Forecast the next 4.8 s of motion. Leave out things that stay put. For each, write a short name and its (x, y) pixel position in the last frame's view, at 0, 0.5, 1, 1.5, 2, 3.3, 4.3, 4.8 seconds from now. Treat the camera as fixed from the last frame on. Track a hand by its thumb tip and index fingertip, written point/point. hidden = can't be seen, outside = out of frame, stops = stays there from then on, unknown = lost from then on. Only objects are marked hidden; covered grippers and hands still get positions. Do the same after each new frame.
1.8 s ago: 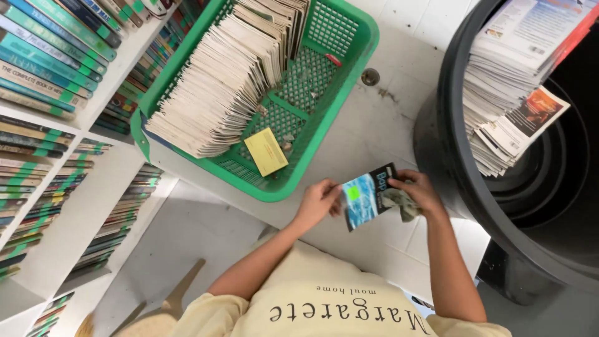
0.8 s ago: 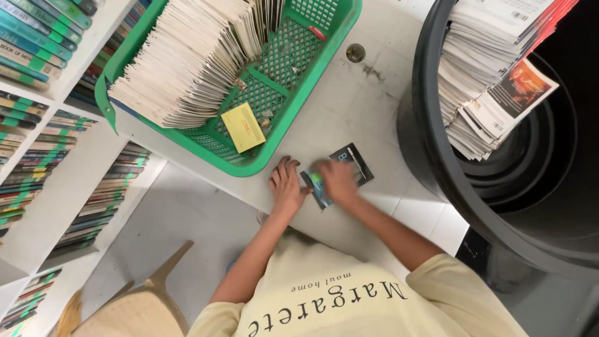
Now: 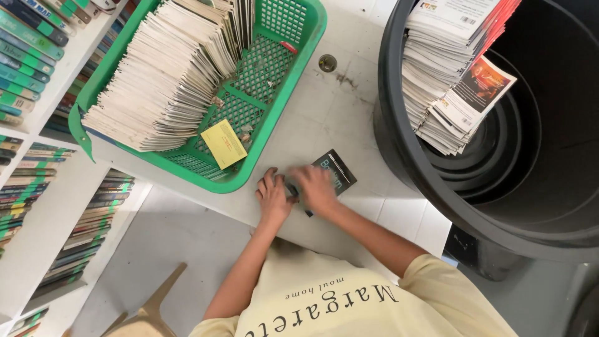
blue and black Baptism booklet: (323, 181) (322, 183) (294, 144) (295, 167) (297, 168) (285, 168) (288, 200) (300, 184)
gray-green cleaning cloth: (298, 182) (296, 178) (344, 133) (320, 117) (302, 114) (322, 184) (346, 176) (285, 185)
left hand: (297, 200)/(284, 181) (292, 196)/(286, 183) (299, 181)/(301, 182) (294, 202)/(297, 202) (296, 207)/(299, 203) (308, 206)/(307, 204) (291, 201)/(283, 163) (283, 196)/(286, 189)
right hand: (299, 184)/(291, 170) (291, 177)/(289, 162) (345, 126)/(352, 112) (315, 116)/(318, 112) (301, 98)/(305, 99) (311, 171)/(314, 170) (344, 157)/(344, 155) (278, 184)/(280, 170)

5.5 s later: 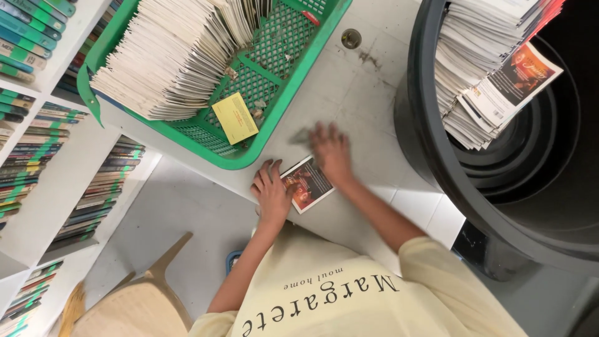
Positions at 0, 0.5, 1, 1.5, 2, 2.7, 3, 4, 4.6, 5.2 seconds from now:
blue and black Baptism booklet: (305, 184) (308, 182) (325, 176) (334, 165) (278, 179) (296, 172) (298, 175) (309, 158) outside (559, 32)
gray-green cleaning cloth: (307, 139) (339, 152) (381, 156) (359, 143) (331, 172) (338, 111) (366, 132) (342, 123) (556, 116) (522, 87)
left hand: (299, 187)/(280, 160) (298, 187)/(289, 170) (329, 164)/(325, 151) (316, 166)/(323, 160) (258, 210)/(276, 200) (269, 191)/(256, 164) (282, 194)/(270, 177) (303, 187)/(297, 191) (527, 105)/(548, 71) outside
right hand: (317, 150)/(311, 133) (341, 160)/(331, 151) (399, 150)/(390, 138) (374, 141)/(361, 129) (326, 183)/(320, 175) (337, 108)/(337, 107) (365, 135)/(368, 127) (341, 130)/(336, 121) (563, 61)/(563, 65) (508, 58)/(531, 75)

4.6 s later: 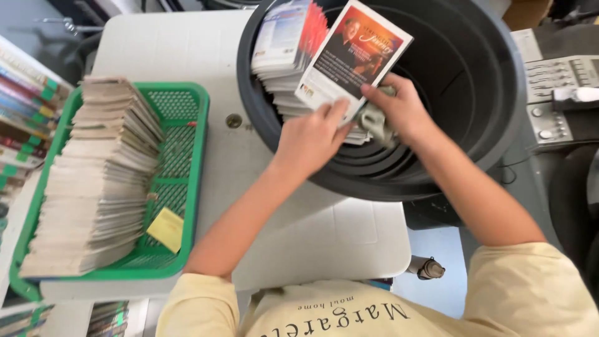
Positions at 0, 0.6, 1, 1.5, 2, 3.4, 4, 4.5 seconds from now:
blue and black Baptism booklet: (354, 62) (357, 64) (350, 86) stops
gray-green cleaning cloth: (377, 122) (377, 99) (361, 49) (189, 216) (103, 238) (186, 97) (177, 93) (179, 90)
left hand: (347, 128)/(343, 103) (344, 40)/(347, 28) (342, 24)/(342, 17) (162, 208)/(154, 201) (37, 270)/(15, 261) (174, 89)/(151, 65) (143, 91)/(142, 89) (145, 93)/(142, 85)
right hand: (352, 91)/(358, 90) (352, 88)/(378, 89) (367, 8)/(361, 10) (169, 215)/(157, 200) (88, 241)/(88, 232) (177, 84)/(172, 70) (160, 83)/(162, 82) (169, 72)/(169, 73)

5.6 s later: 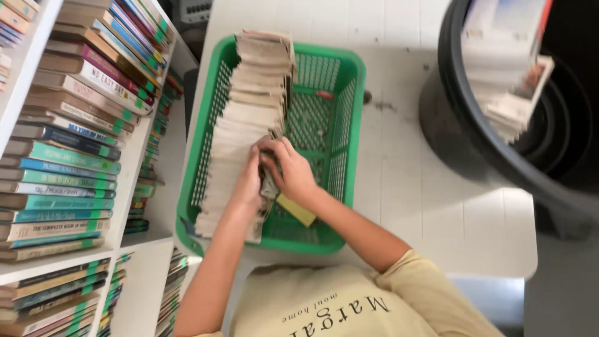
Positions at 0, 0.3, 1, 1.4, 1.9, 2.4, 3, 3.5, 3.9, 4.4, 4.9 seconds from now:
gray-green cleaning cloth: (270, 180) (277, 229) (272, 228) (277, 244) (431, 223) (415, 208) (355, 214) (368, 237) (423, 190) (443, 188) (378, 186)
purple booklet with white and olive back: hidden hidden (221, 229) (238, 234) (389, 214) (379, 227) (375, 232) (375, 229) (369, 228) (398, 213) (377, 228)
left hand: (253, 148)/(267, 139) (203, 215)/(183, 194) (207, 238)/(174, 208) (222, 227)/(199, 223) (361, 242)/(356, 232) (368, 249)/(354, 227) (365, 257)/(338, 241) (365, 259)/(340, 241) (373, 217)/(391, 197) (387, 199)/(376, 197) (358, 247)/(350, 250)
right hand: (261, 158)/(259, 145) (262, 229)/(263, 211) (251, 217)/(266, 198) (262, 222)/(263, 219) (431, 200)/(433, 198) (414, 199)/(412, 190) (354, 212)/(353, 211) (363, 242)/(362, 231) (418, 176)/(424, 175) (440, 174)/(443, 173) (378, 180)/(381, 175)

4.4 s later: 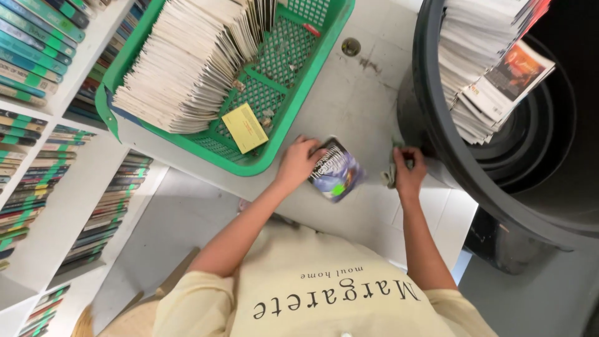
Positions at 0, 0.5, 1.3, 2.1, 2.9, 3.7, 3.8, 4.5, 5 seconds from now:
gray-green cleaning cloth: (394, 167) (332, 145) (315, 180) (292, 160) (380, 156) (325, 154) (319, 174) (310, 164) (326, 141)
purple booklet with white and olive back: (335, 170) (317, 185) (314, 181) (316, 181) (332, 174) (335, 148) (327, 167) (322, 181) (316, 184)
left hand: (327, 151)/(320, 150) (291, 196)/(284, 197) (288, 190)/(284, 193) (285, 192)/(282, 196) (303, 191)/(302, 190) (295, 189)/(296, 180) (298, 184)/(295, 170) (302, 192)/(290, 181) (303, 194)/(289, 181)
right hand: (395, 151)/(400, 152) (334, 139)/(339, 135) (312, 188)/(312, 176) (284, 163)/(289, 151) (380, 145)/(389, 134) (320, 150)/(327, 145) (313, 169)/(319, 166) (305, 174)/(311, 170) (326, 144)/(327, 139)

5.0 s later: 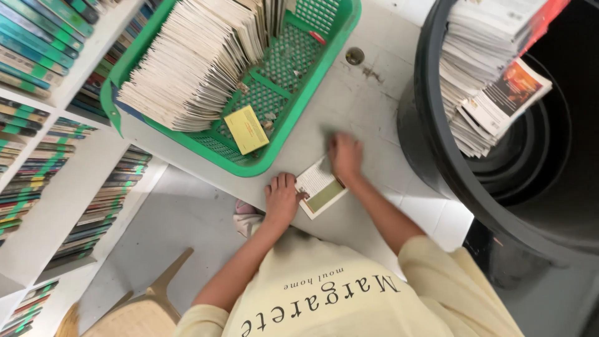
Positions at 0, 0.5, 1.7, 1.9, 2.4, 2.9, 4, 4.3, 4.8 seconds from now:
gray-green cleaning cloth: (332, 145) (386, 195) (320, 151) (359, 144) (361, 148) (324, 163) (349, 174) (363, 184) (345, 187)
purple booklet with white and olive back: (321, 186) (324, 187) (309, 185) (315, 178) (320, 178) (308, 178) (324, 175) (326, 167) (322, 167)
left hand: (308, 196)/(294, 183) (331, 180)/(356, 158) (291, 200)/(281, 190) (298, 196)/(283, 181) (324, 169)/(321, 165) (298, 161)/(300, 152) (308, 174)/(311, 170) (304, 168)/(308, 169) (304, 159)/(303, 155)
right hand: (332, 147)/(333, 142) (393, 177)/(391, 178) (321, 152)/(322, 143) (360, 133)/(368, 125) (363, 130)/(368, 124) (324, 159)/(332, 149) (342, 145)/(346, 148) (345, 169)/(350, 164) (345, 169)/(345, 164)

